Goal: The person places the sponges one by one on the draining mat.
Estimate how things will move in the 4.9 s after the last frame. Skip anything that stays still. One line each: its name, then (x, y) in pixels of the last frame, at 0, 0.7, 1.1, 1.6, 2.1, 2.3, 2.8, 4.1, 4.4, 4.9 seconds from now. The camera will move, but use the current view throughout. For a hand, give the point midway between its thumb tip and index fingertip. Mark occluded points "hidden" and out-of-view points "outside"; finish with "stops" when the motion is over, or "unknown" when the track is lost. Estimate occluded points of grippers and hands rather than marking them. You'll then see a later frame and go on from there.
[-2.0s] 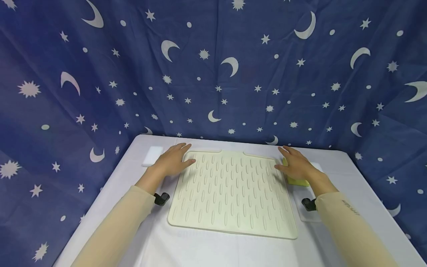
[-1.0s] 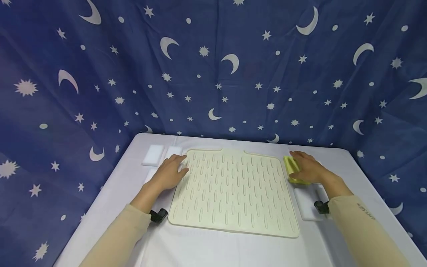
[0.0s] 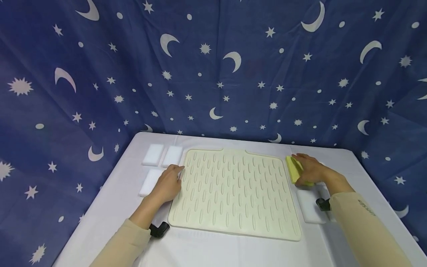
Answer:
yellow sponge: (299, 171) (299, 171) (299, 172) (299, 172) (298, 171) (297, 170) (290, 171) (277, 172) (275, 172) (273, 171)
right hand: (292, 169) (291, 171) (291, 171) (290, 170) (288, 170) (286, 169) (281, 169) (268, 170) (266, 170) (264, 171)

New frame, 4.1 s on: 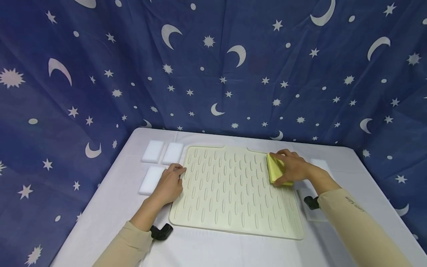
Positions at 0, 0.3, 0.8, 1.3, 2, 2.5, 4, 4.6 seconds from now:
right hand: (270, 168) (269, 169) (267, 169) (267, 169) (278, 170) (287, 175) (302, 201) (304, 204)

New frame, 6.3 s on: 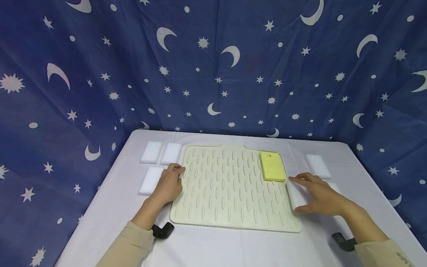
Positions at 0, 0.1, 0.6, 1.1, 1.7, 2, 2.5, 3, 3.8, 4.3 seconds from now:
white sponge: (302, 197) (301, 197) (293, 197) (286, 196) (282, 197) stops
right hand: (289, 194) (288, 194) (281, 194) (276, 194) (271, 195) (270, 195) (269, 196) (272, 194) (290, 185) (302, 186)

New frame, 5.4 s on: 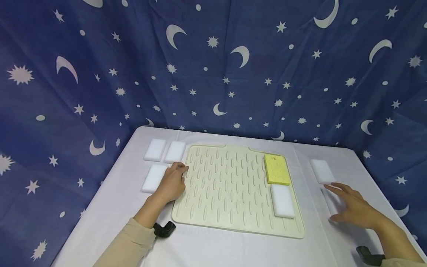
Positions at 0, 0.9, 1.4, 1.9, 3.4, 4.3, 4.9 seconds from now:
white sponge: (340, 202) (339, 204) (335, 201) (326, 194) (298, 178) (279, 168) (269, 166)
right hand: (325, 202) (327, 203) (322, 199) (312, 192) (285, 176) (267, 166) (258, 163)

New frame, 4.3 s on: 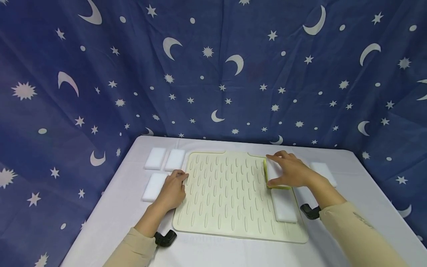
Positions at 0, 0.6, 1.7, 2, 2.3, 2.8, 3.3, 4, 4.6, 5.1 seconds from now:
white sponge: (277, 171) (267, 169) (258, 170) (257, 170) stops
right hand: (266, 170) (257, 167) (247, 168) (246, 168) (246, 168) (243, 169) (244, 168) (254, 164) (269, 162) (281, 163)

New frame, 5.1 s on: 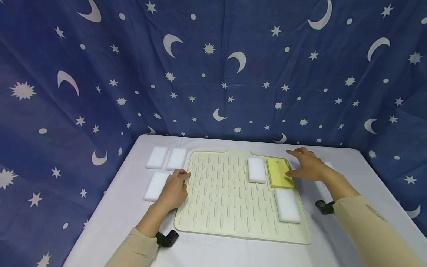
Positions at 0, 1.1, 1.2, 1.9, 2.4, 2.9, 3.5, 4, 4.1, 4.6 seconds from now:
white sponge: (328, 174) (328, 174) (328, 174) (328, 174) (328, 174) (329, 173) (327, 175) (324, 176) (323, 176) (319, 176)
right hand: (284, 162) (309, 167) (311, 168) (319, 173) (321, 174) (321, 174) (319, 176) (315, 177) (314, 176) (309, 176)

